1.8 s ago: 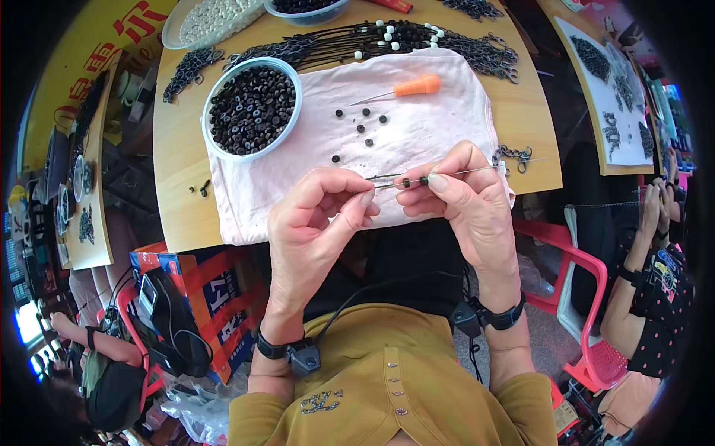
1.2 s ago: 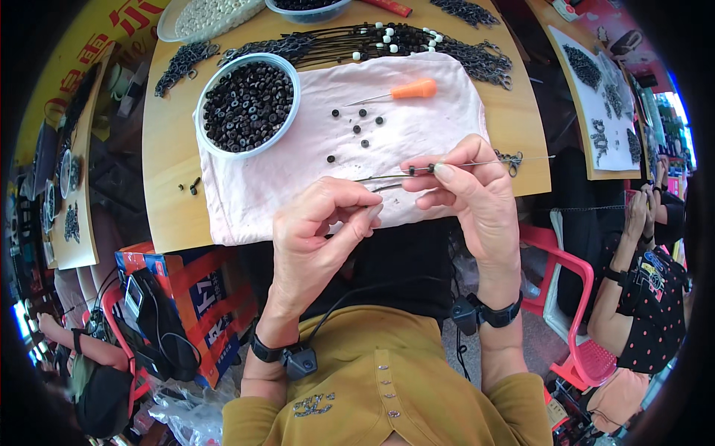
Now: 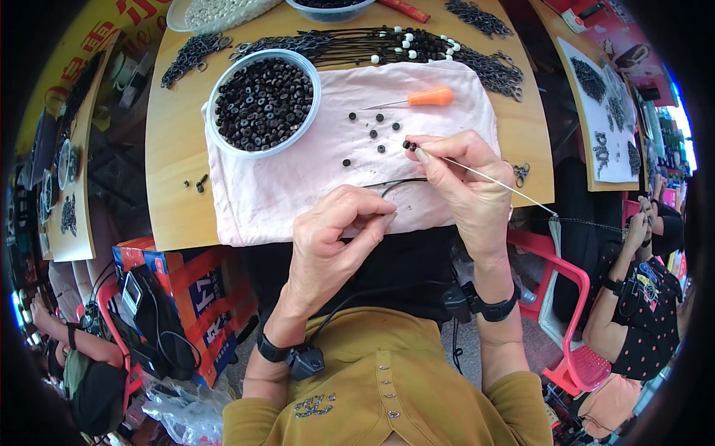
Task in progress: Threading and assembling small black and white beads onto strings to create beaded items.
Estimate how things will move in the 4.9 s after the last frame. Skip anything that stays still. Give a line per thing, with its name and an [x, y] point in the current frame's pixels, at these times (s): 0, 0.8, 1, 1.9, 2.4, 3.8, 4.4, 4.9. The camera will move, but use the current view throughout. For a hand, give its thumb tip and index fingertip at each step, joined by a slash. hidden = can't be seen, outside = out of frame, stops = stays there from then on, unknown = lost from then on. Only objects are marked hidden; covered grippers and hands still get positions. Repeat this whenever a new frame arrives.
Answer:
long wire beading needle: [483, 175] [469, 174] [467, 172] [484, 169] [477, 151] [485, 164] [489, 165] [502, 170]
black beaded cord with clasp: [402, 182] [396, 182] [397, 181] [401, 176] [400, 177] [384, 182] [398, 181] [400, 181]
small black bead: [407, 145] [383, 138] stops
small black bead: [413, 147] [392, 146] [392, 146] [392, 146] [392, 146] [394, 189] [391, 197] [406, 192]
left hand: [378, 219]/[386, 209] [384, 221]/[390, 207] [384, 221]/[390, 207] [376, 214]/[380, 201] [380, 215]/[391, 203] [375, 200]/[374, 189] [388, 208]/[383, 187] [386, 204]/[385, 189]
right hand: [427, 156]/[425, 150] [416, 159]/[419, 152] [413, 158]/[418, 151] [426, 154]/[432, 151] [414, 150]/[415, 148] [415, 182]/[413, 182] [426, 183]/[427, 184] [437, 182]/[435, 182]

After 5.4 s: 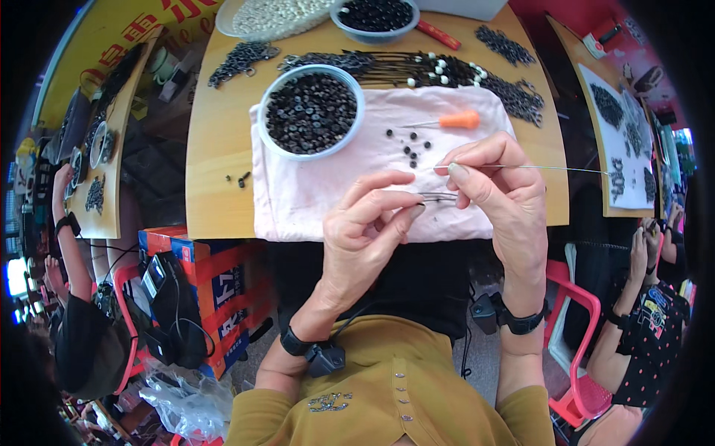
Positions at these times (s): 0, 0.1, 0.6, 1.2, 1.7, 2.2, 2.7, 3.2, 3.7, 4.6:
long wire beading needle: [514, 167] [504, 148] [419, 99] [404, 90] [388, 106] [375, 74] [532, 165] [510, 179] [524, 204] [513, 204]
black beaded cord with clasp: [442, 197] [453, 200] [430, 198] [432, 201] [429, 206] [418, 198] [437, 192] [445, 200] [436, 198] [426, 199]
small black bead: hidden hidden hidden hidden hidden hidden [433, 149] [441, 165] [439, 183] [431, 191]
left hand: [410, 213]/[415, 200] [410, 214]/[417, 203] [420, 220]/[419, 213] [421, 225]/[421, 214] [416, 239]/[418, 224] [354, 212]/[366, 196] [360, 203]/[358, 191] [418, 187]/[409, 165] [401, 191]/[405, 179] [401, 198]/[402, 187]
right hand: [454, 170]/[452, 166] [438, 150]/[437, 148] [356, 114]/[357, 107] [346, 112]/[348, 105] [336, 118]/[336, 111] [335, 101]/[338, 92] [457, 159]/[452, 153] [454, 166]/[450, 162] [460, 192]/[461, 186] [448, 197]/[451, 190]

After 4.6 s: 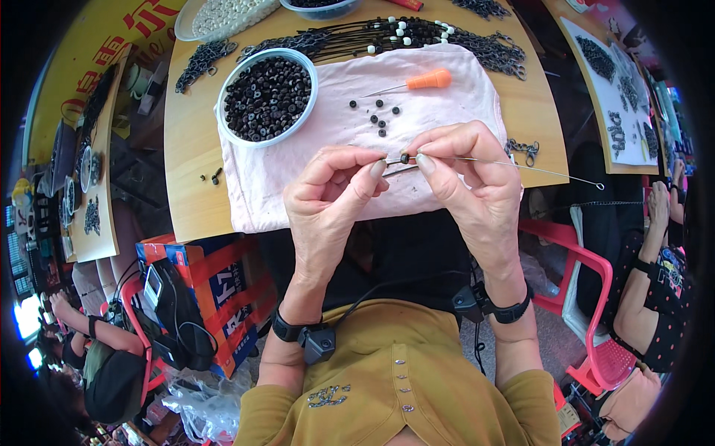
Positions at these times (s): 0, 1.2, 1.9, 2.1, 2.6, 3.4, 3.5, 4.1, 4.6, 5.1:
long wire beading needle: [500, 163] [508, 146] [499, 143] [500, 145] [499, 146] [497, 152] [495, 152] [491, 146] stops
left hand: [375, 170]/[377, 158] [395, 173]/[394, 151] [389, 169]/[388, 156] [390, 169]/[389, 156] [393, 173]/[392, 158] [388, 175]/[384, 151] [385, 173]/[384, 155] stops
right hand: [424, 163]/[426, 154] [434, 158]/[432, 149] [437, 150]/[434, 152] [438, 151]/[436, 153] [443, 153]/[442, 152] [441, 153]/[441, 153] [439, 153]/[439, 152] [442, 148]/[438, 150] stops

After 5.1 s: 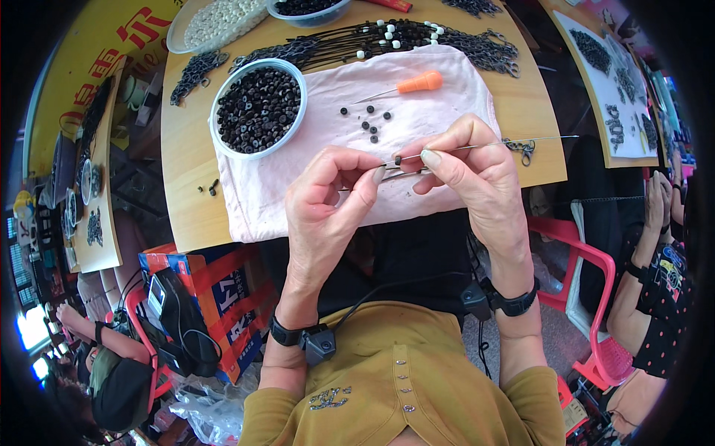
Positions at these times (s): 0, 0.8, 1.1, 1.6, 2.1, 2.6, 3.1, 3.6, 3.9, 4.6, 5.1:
long wire beading needle: [486, 145] [483, 145] [484, 146] [491, 150] [492, 156] [476, 159] [477, 159] [473, 127] [258, 110] [194, 144] [194, 144]
black beaded cord with clasp: [406, 174] [396, 176] [397, 176] [406, 173] [404, 173] [402, 176] [402, 176] [407, 174] [400, 177] [398, 174] [373, 172]
small black bead: [398, 159] [398, 162] [400, 163] [393, 174] [388, 176] [382, 178] [376, 180] hidden hidden hidden hidden
left hand: [377, 177]/[375, 167] [375, 175]/[374, 167] [374, 179]/[375, 172] [386, 185]/[381, 161] [381, 186]/[384, 171] [384, 187]/[388, 172] [375, 189]/[378, 173] [375, 182]/[372, 167] [378, 186]/[380, 172] [353, 176]/[347, 168] [340, 175]/[332, 166]
right hand: [434, 152]/[429, 153] [432, 154]/[430, 154] [433, 154]/[431, 154] [439, 157]/[437, 162] [435, 162]/[432, 165] [436, 165]/[433, 168] [441, 164]/[438, 165] [445, 132]/[443, 131] [302, 91]/[308, 87] [304, 98]/[307, 79] [390, 168]/[393, 158]

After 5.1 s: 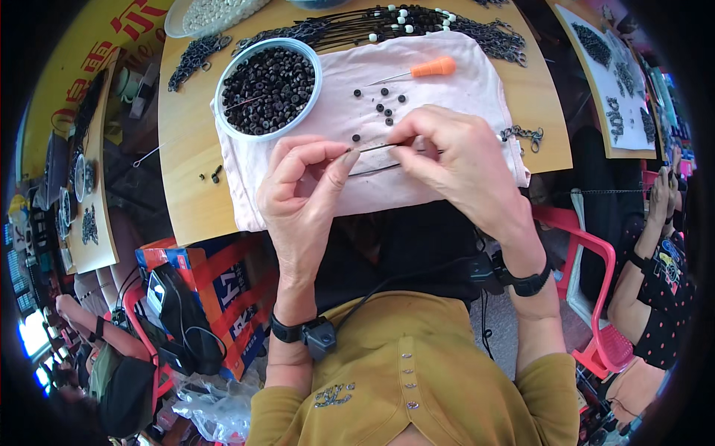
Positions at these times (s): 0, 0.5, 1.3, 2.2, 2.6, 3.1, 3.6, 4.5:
black beaded cord with clasp: [385, 156] [439, 146] [448, 151] [456, 150] [460, 151] [478, 146] [477, 147] [484, 145]
dark metal chain with clasp: hidden hidden hidden hidden [176, 122] [203, 230] [358, 175] [338, 195]
left hand: [352, 160]/[344, 150] [328, 192]/[320, 172] [310, 179]/[305, 174] [205, 76]/[207, 67] [150, 114]/[153, 108] [151, 244]/[153, 228] [294, 171]/[298, 164] [361, 182]/[362, 171]
right hand: [403, 152]/[405, 142] [368, 177]/[365, 163] [383, 169]/[387, 163] [392, 170]/[394, 161] [392, 167]/[395, 161] [399, 151]/[402, 149] [398, 142]/[402, 143] [407, 150]/[408, 153]

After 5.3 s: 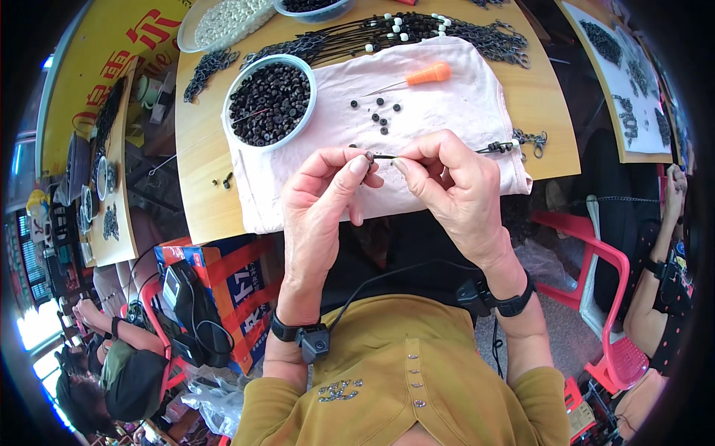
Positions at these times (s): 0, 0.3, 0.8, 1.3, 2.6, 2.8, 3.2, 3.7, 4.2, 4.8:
black beaded cord with clasp: [475, 152] [469, 151] [466, 153] [460, 151] [472, 153] stops
dark metal chain with clasp: [368, 164] [370, 165] [375, 162] [384, 161] [386, 169] [387, 173] [388, 173] [393, 174] stops
left hand: [355, 159]/[365, 156] [357, 159]/[365, 158] [364, 162]/[372, 158] [373, 165]/[380, 155] [376, 163]/[380, 147] [372, 161]/[378, 146] [372, 160]/[379, 148] [381, 162]/[388, 147] [382, 162]/[388, 152] [389, 161]/[393, 150]
right hand: [403, 165]/[409, 159] [404, 171]/[410, 165] [398, 169]/[408, 169] [393, 177]/[403, 173] [412, 161]/[411, 143] [407, 168]/[406, 149] [407, 169]/[403, 151] [413, 172]/[409, 157] stops

